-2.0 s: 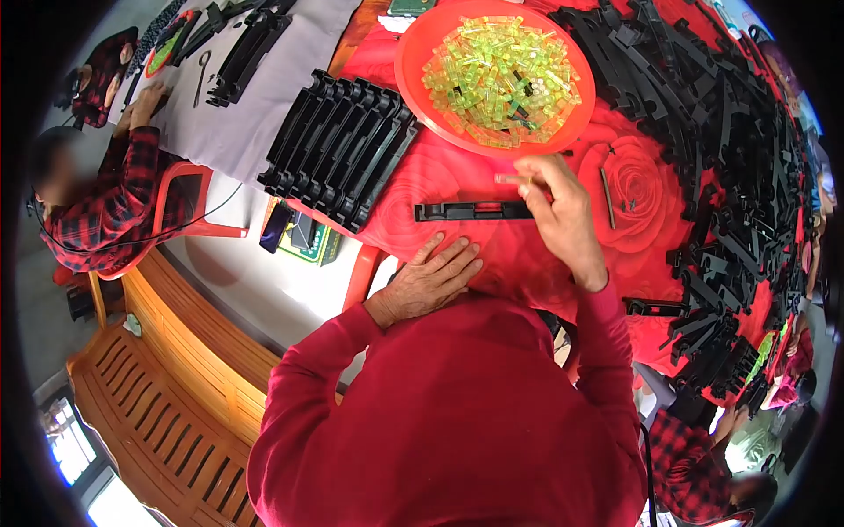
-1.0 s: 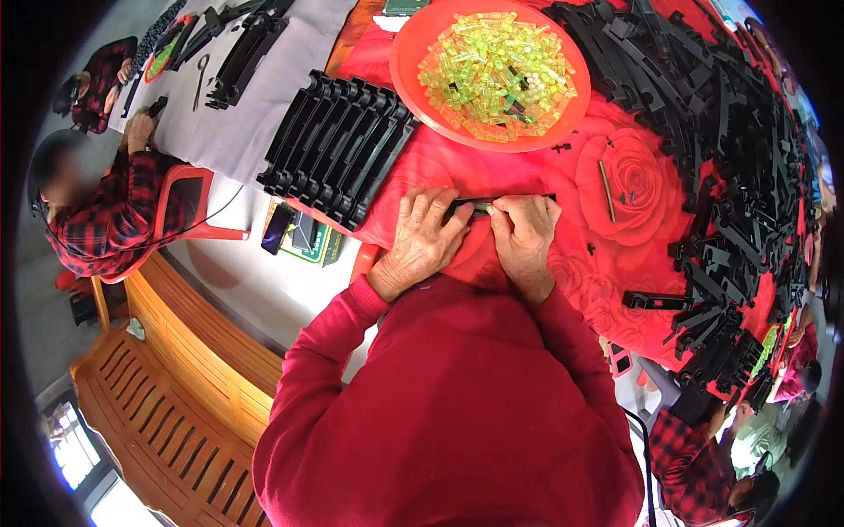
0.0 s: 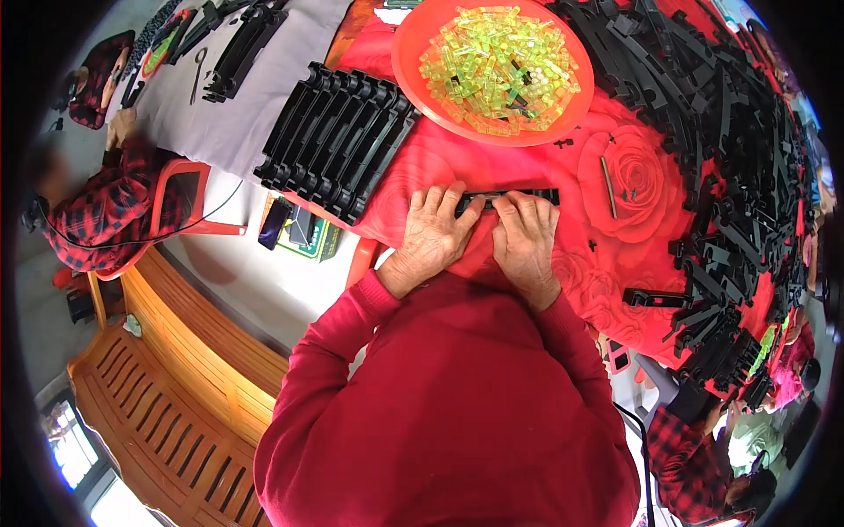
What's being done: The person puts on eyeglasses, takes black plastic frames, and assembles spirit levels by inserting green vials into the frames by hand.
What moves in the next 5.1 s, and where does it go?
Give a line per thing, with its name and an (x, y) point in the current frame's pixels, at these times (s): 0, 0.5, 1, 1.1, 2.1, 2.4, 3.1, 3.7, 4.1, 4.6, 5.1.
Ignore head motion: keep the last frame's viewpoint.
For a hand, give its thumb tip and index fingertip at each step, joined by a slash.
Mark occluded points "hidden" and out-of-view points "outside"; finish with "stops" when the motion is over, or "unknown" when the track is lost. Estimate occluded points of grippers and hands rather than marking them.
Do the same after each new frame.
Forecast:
small black cover strip: hidden hidden hidden hidden hidden hidden (499, 240) (504, 240) (535, 211) (533, 210) (525, 207)
left hand: (468, 221)/(481, 197) (464, 221)/(474, 199) (464, 219)/(475, 198) (464, 220)/(475, 199) (475, 243)/(478, 234) (478, 242)/(479, 234) (480, 236)/(483, 249) (492, 247)/(484, 245) (484, 226)/(486, 199) (469, 217)/(465, 199) (458, 220)/(446, 199)
right hand: (499, 223)/(499, 200) (497, 225)/(496, 199) (498, 223)/(497, 200) (504, 219)/(502, 198) (515, 92)/(515, 82) (519, 79)/(521, 72) (510, 246)/(512, 229) (515, 239)/(520, 242) (551, 215)/(554, 218) (548, 212)/(551, 217) (540, 208)/(543, 213)

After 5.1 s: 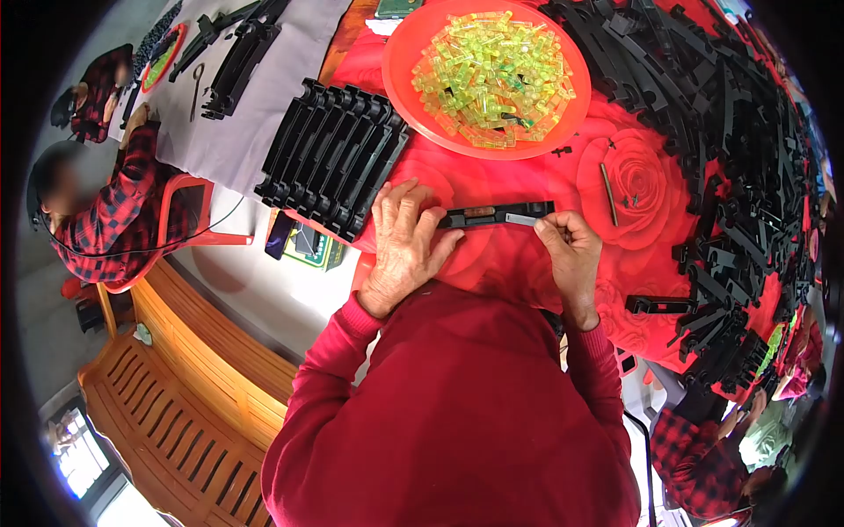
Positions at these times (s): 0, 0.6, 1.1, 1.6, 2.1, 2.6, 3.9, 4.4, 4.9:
small black cover strip: (522, 220) (479, 213) (479, 213) (478, 213) (478, 213) (479, 209) stops
left hand: (454, 235)/(442, 215) (448, 246)/(444, 223) (453, 244)/(454, 220) (454, 235)/(449, 216) (462, 214)/(450, 203) (465, 212)/(444, 204) (472, 227)/(454, 206) (461, 233)/(475, 210) (456, 230)/(473, 210)
right hand: (537, 221)/(540, 225) (495, 210)/(500, 213) stops

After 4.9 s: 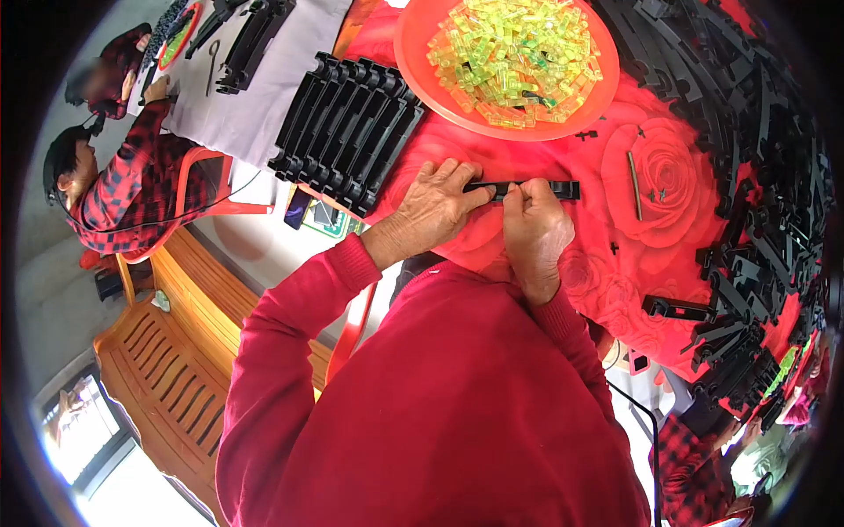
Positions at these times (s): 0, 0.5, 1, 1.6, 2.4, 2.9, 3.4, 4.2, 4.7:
left hand: (470, 211)/(488, 191) (480, 209)/(491, 191) stops
right hand: (515, 188)/(521, 200) (533, 198)/(530, 187) (530, 219)/(521, 191) (547, 217)/(537, 187) (543, 185)/(556, 176) (531, 190)/(546, 179) (530, 191)/(548, 178) (533, 186)/(543, 179) (561, 212)/(559, 199)

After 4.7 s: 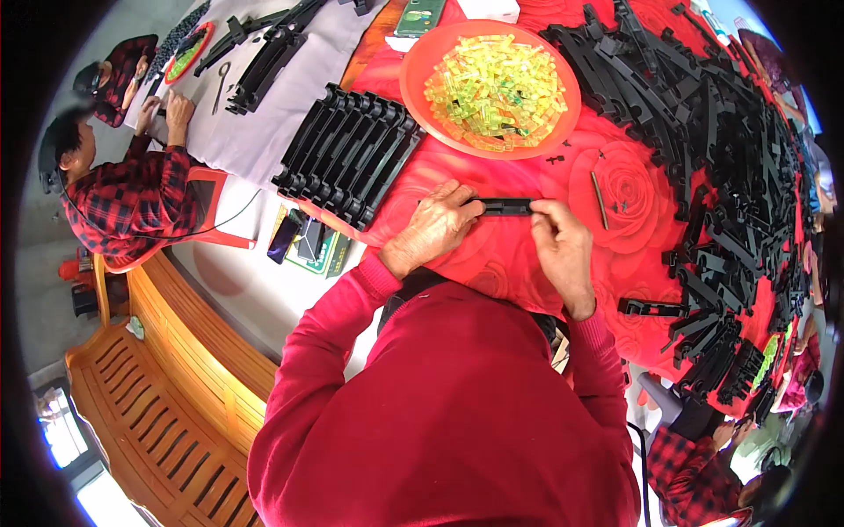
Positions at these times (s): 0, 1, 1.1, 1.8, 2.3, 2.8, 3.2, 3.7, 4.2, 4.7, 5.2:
black plastic level frame: (489, 207) (490, 206) (490, 206) (489, 206) (483, 215) (325, 147) (304, 121) (302, 120) (294, 130) stops
black plastic level frame: hidden hidden hidden hidden hidden hidden hidden hidden (602, 78) (609, 120) (488, 194)
left hand: (471, 221)/(481, 209) (472, 222)/(478, 212) (472, 222)/(479, 212) (472, 220)/(478, 209) (464, 230)/(470, 216) (318, 180)/(310, 166) (296, 143)/(288, 134) (297, 150)/(286, 133) (300, 138)/(273, 121) (478, 243)/(481, 212) (463, 281)/(474, 254)
right hand: (538, 219)/(536, 209) (503, 233)/(509, 210) (505, 231)/(509, 209) (563, 446)/(543, 448) outside outside (538, 365)/(542, 340) (568, 174)/(566, 175) (595, 108)/(610, 96) (637, 182)/(635, 172) (546, 207)/(544, 197)

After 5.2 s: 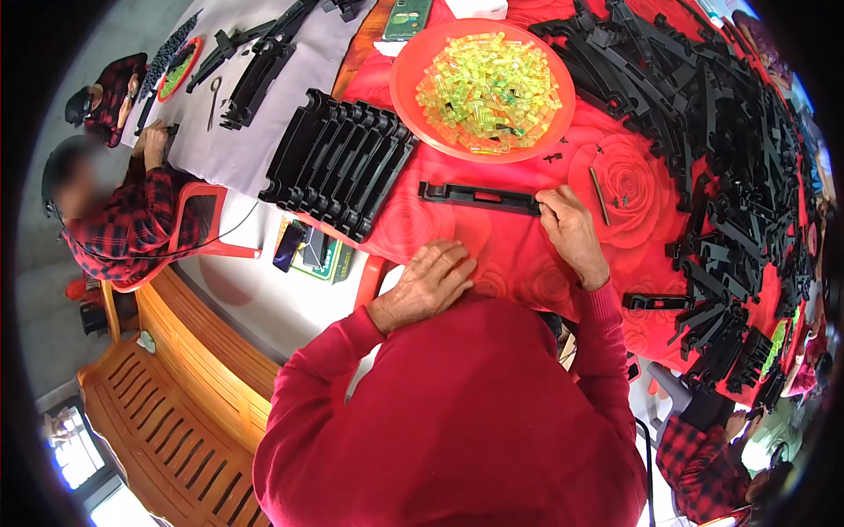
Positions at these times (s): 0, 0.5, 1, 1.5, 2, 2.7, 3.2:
left hand: (465, 285)/(474, 259) (469, 209)/(464, 176) stops
right hand: (544, 208)/(542, 197) (566, 166)/(566, 155) (470, 107)/(466, 104) (478, 96)/(476, 94) (452, 110)/(459, 103) (484, 97)/(487, 98) (474, 111)/(467, 105)

